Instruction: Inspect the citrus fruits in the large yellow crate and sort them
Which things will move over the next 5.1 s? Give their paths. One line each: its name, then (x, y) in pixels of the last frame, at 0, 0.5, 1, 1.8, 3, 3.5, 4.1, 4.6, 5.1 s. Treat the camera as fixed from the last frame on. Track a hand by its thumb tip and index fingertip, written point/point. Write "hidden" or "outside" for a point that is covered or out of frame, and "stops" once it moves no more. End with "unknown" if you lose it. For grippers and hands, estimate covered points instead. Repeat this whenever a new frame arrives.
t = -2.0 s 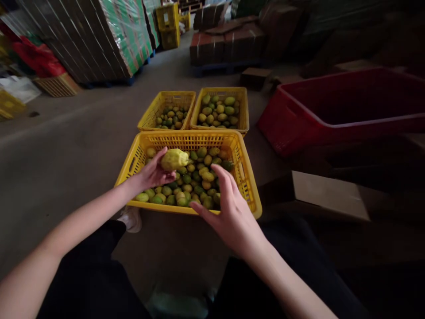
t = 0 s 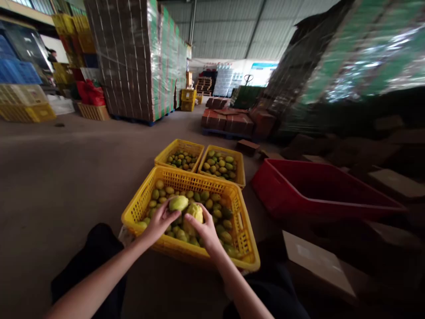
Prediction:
small pale yellow-green citrus: (179, 204) (175, 210) (177, 210) (173, 200) (174, 212) (171, 212) (175, 213) (178, 215) (180, 210)
left hand: (182, 209)/(180, 197) (174, 203)/(178, 208) (176, 199)/(178, 205) (169, 192)/(177, 195) (171, 203)/(175, 201) (168, 204)/(172, 203) (170, 200)/(178, 205) (174, 202)/(182, 205) (176, 201)/(187, 213)
right hand: (186, 212)/(191, 204) (179, 224)/(189, 206) (181, 225)/(192, 208) (201, 203)/(195, 206) (205, 211)/(201, 211) (206, 212)/(200, 211) (199, 205)/(197, 212) (200, 207)/(194, 209) (202, 206)/(196, 205)

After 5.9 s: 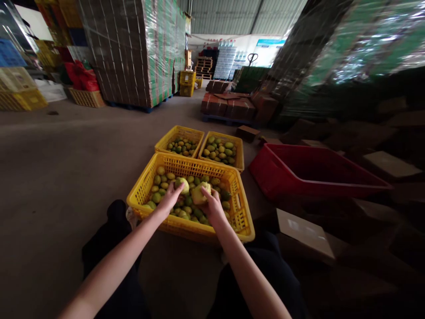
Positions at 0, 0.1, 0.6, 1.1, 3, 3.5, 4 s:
large bumpy yellow citrus: (201, 194) (205, 189) (198, 188) (204, 194) (225, 144) hidden hidden
left hand: (184, 182)/(182, 183) (187, 184)/(179, 177) (182, 177)/(179, 175) (176, 173)/(182, 177) (151, 218)/(149, 214) unknown
right hand: (201, 188)/(206, 186) (199, 191)/(211, 183) (192, 193)/(203, 183) (208, 182)/(201, 184) (239, 170)/(230, 171) (229, 194)/(222, 194) (214, 222)/(216, 218)

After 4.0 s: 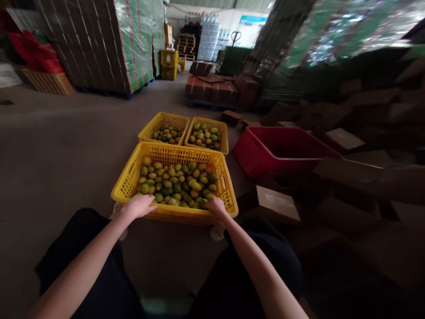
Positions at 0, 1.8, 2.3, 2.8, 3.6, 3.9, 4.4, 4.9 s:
large bright green citrus: hidden (121, 188) (114, 188) (123, 182) (169, 178) (170, 177) (163, 174) (164, 179)
mottled yellow and green citrus: hidden hidden hidden hidden (184, 186) (185, 184) (179, 180) (183, 174)
right hand: (202, 205)/(204, 201) (199, 197)/(203, 194) (204, 195)/(208, 193) unknown

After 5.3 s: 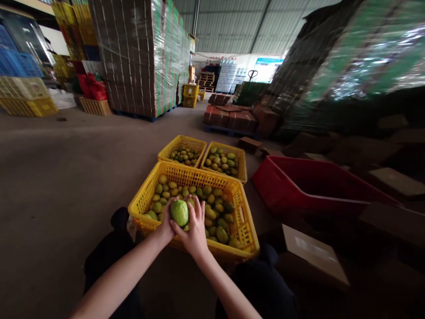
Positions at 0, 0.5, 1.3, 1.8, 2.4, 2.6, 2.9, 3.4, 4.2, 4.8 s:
large bright green citrus: (179, 212) (195, 210) (199, 215) (204, 207) (201, 209) (198, 214) (194, 216) (206, 209) (208, 207) (209, 203)
mottled yellow and green citrus: (191, 205) (178, 200) (182, 201) (182, 200) (182, 204) (179, 205) (176, 206) (182, 197) (176, 194) (181, 198)
left hand: (179, 197)/(188, 197) (175, 191)/(180, 191) (180, 187)/(183, 191) (178, 189)/(182, 192) (180, 188)/(188, 192) (175, 185)/(183, 189) (168, 184)/(178, 188) (180, 190)/(187, 188) (172, 178)/(180, 182) (177, 189)/(187, 187)
right hand: (173, 221)/(185, 202) (189, 219)/(196, 201) (184, 223)/(195, 206) (191, 206)/(202, 201) (188, 214)/(197, 200) (185, 221)/(193, 204) (183, 221)/(189, 207) (212, 198)/(199, 201) (217, 195)/(205, 196) (218, 193)/(209, 192)

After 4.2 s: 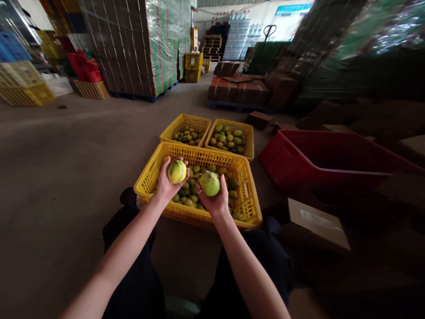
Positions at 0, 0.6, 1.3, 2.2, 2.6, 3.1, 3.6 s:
large bright green citrus: (210, 183) (211, 179) (208, 182) (234, 197) (205, 227) (234, 130) hidden
mottled yellow and green citrus: (177, 172) (182, 176) (184, 175) (181, 151) hidden hidden hidden
left hand: (171, 157)/(179, 160) (178, 168)/(187, 165) (178, 166)/(183, 160) (160, 140)/(164, 140) (172, 225)/(170, 230) (163, 222)/(164, 218) (153, 219)/(154, 213)
right hand: (219, 172)/(206, 173) (220, 169)/(211, 169) (220, 168)/(212, 167) (239, 187)/(235, 183) (205, 211)/(204, 209) (242, 152)/(240, 152) (227, 187)/(228, 185)

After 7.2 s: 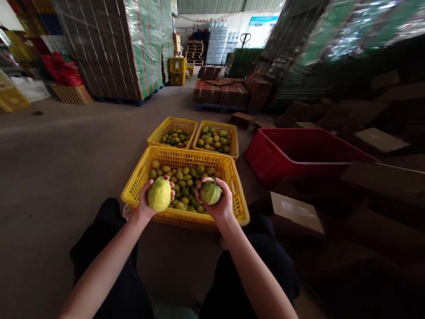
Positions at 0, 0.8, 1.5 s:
bumpy dark green citrus: (211, 192) (198, 194) (196, 185)
left hand: (153, 175)/(165, 175) (162, 177)/(167, 176) (155, 177)/(164, 170)
right hand: (215, 179)/(207, 182) (199, 179)/(194, 183) (194, 179)/(195, 176)

